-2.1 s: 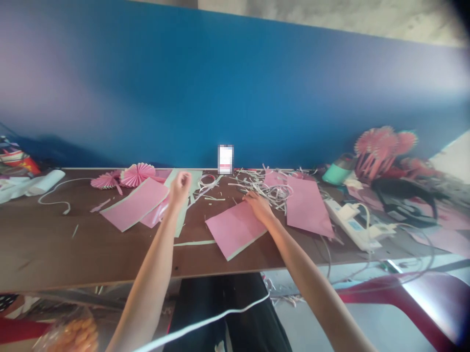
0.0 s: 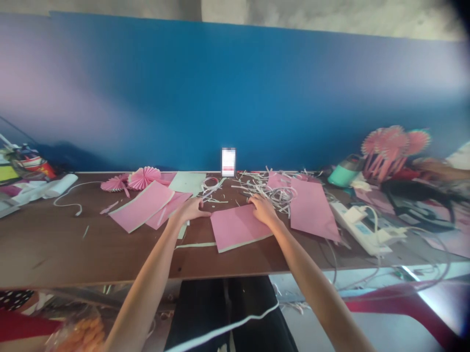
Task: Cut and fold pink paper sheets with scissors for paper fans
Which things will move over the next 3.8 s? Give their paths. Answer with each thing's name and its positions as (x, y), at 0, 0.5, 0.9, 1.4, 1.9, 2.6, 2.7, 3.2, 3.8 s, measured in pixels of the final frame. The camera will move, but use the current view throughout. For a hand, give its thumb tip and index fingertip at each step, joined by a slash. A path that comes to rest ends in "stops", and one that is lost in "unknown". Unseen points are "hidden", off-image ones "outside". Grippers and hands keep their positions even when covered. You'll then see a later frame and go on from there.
left hand: (209, 214)/(202, 209) (207, 208)/(203, 205) (208, 209)/(204, 207) (207, 212)/(208, 211) (209, 209)/(207, 212) (210, 220)/(211, 213) (212, 225)/(211, 215) (213, 220)/(211, 217) (213, 201)/(216, 208)

